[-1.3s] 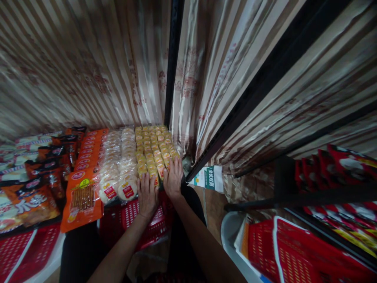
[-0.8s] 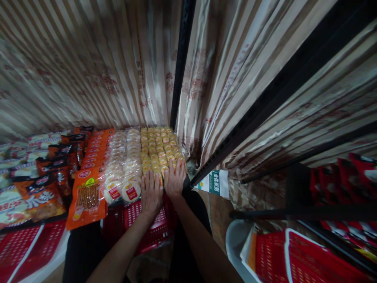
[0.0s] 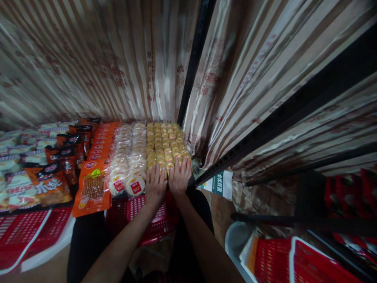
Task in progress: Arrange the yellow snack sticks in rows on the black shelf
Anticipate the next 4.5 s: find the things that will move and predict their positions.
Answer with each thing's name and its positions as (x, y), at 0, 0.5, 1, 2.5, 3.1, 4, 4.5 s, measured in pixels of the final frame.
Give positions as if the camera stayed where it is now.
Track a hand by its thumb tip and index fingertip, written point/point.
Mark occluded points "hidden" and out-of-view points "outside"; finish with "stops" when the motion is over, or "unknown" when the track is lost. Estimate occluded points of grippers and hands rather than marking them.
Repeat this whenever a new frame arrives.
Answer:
clear pack of round white rice crackers: (118, 180) (118, 180) (118, 180) (118, 180) (116, 176) (115, 176) (108, 177)
clear pack of round white rice crackers: (136, 181) (136, 181) (136, 181) (136, 172) (133, 173) (134, 176) (123, 180)
left hand: (165, 180)/(163, 169) (164, 180)/(163, 169) (165, 186)/(165, 175) (135, 200)/(136, 186) (117, 200)/(120, 187) (120, 206)/(123, 192) (94, 218)/(98, 200)
right hand: (172, 168)/(177, 158) (172, 168)/(177, 158) (173, 171)/(178, 160) (136, 200)/(135, 186) (133, 197)/(132, 182) (134, 199)/(136, 183) (108, 205)/(105, 189)

